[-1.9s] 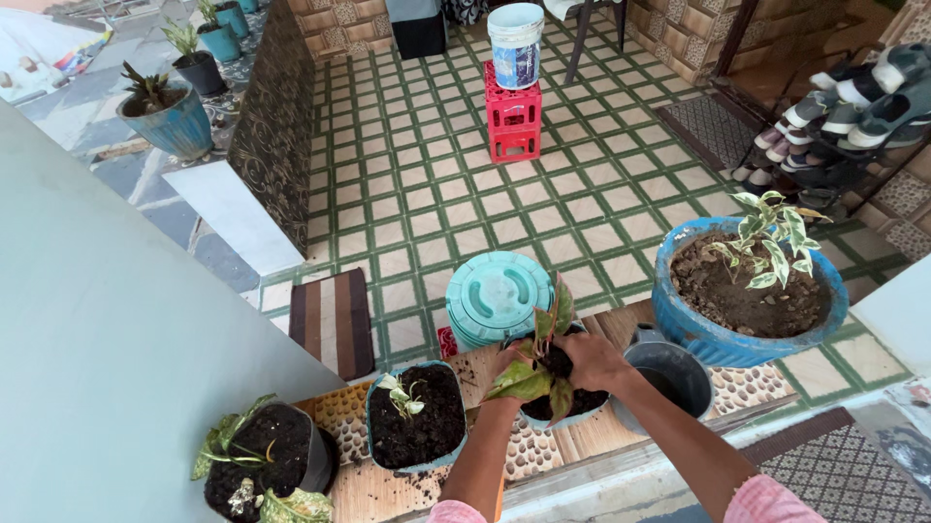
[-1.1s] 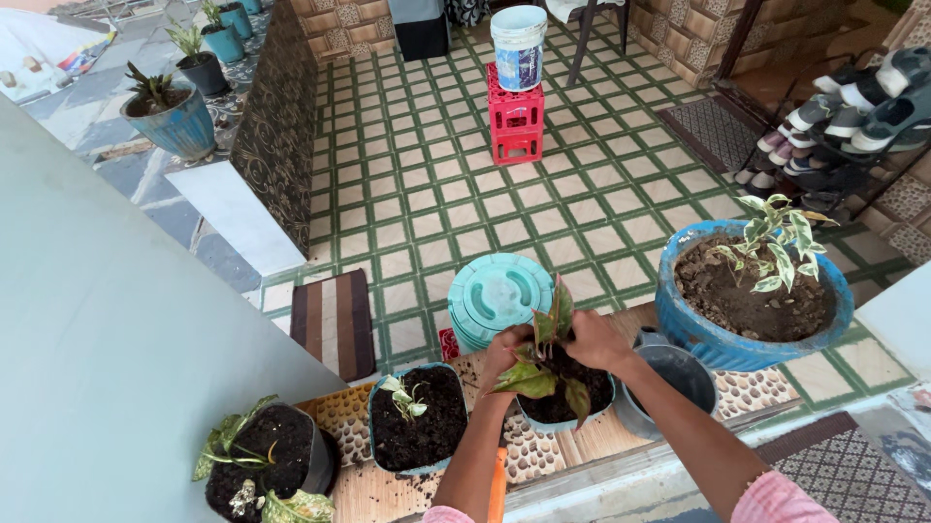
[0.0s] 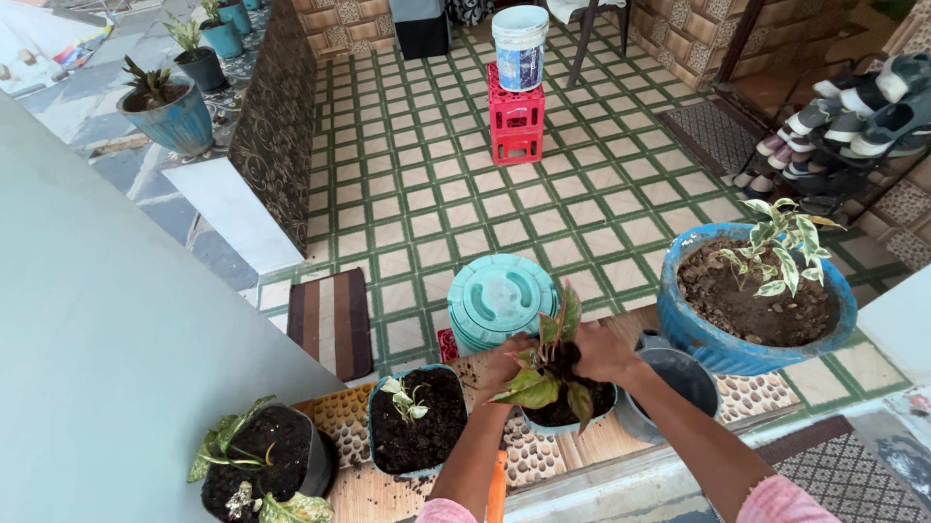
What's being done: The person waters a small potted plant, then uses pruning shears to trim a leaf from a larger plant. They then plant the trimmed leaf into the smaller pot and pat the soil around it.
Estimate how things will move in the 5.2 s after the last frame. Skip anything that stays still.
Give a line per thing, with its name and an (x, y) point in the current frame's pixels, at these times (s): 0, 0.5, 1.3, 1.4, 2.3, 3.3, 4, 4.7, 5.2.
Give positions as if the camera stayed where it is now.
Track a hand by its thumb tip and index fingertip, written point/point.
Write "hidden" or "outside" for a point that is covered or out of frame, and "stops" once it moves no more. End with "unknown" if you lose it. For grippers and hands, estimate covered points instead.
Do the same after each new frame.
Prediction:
left hand: (532, 356)/(542, 346) (545, 360)/(546, 345) (562, 424)/(543, 391) (576, 423)/(553, 380) (562, 413)/(548, 384) (557, 422)/(548, 395) (551, 419)/(538, 386) (564, 432)/(543, 389) (568, 434)/(538, 385)
right hand: (575, 365)/(568, 333) (576, 353)/(580, 334) (584, 419)/(601, 388) (580, 420)/(598, 385) (591, 414)/(598, 353) (592, 423)/(599, 365) (594, 399)/(594, 371) (601, 432)/(604, 406) (605, 414)/(600, 398)

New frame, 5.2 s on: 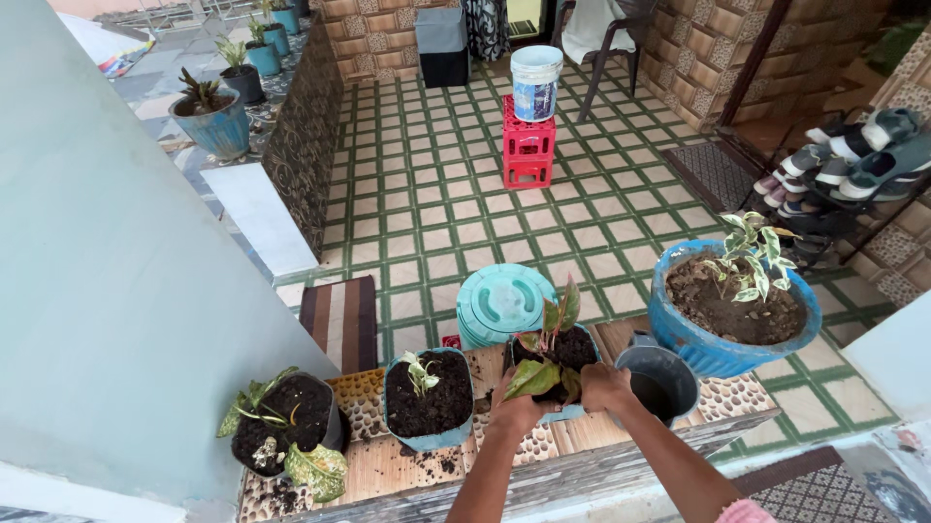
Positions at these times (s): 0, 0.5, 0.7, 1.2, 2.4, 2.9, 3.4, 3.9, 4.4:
left hand: (560, 411)/(536, 369) (560, 411)/(537, 369) (559, 409)/(538, 369) (560, 410)/(540, 369) (560, 403)/(545, 371) (542, 378)/(538, 361) (545, 380)/(540, 371) (551, 379)/(549, 371) (538, 397)/(533, 369)
right hand: (596, 403)/(592, 390) (588, 400)/(591, 391) (586, 404)/(593, 394) (592, 404)/(591, 397) (566, 406)/(577, 393) (564, 386)/(569, 382) (579, 376)/(576, 366) (568, 390)/(580, 375) (563, 410)/(564, 398)

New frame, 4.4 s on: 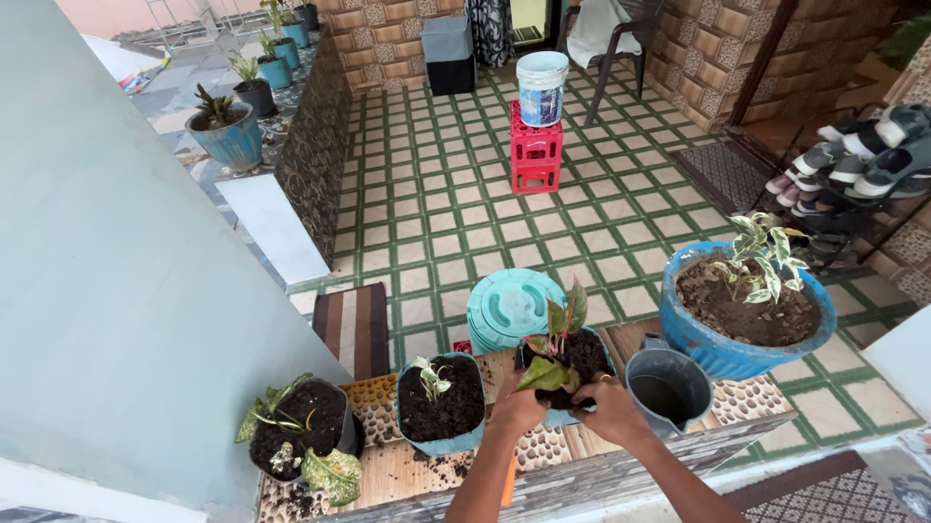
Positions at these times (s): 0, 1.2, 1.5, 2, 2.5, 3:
left hand: (548, 400)/(543, 372) (542, 398)/(542, 369) (543, 393)/(543, 366) (550, 379)/(538, 355) (562, 393)/(555, 355) (557, 372)/(554, 359)
right hand: (573, 413)/(574, 401) (570, 412)/(567, 404) (568, 406)/(567, 390) (583, 385)/(591, 369) (569, 407)/(592, 355) (584, 379)/(595, 358)

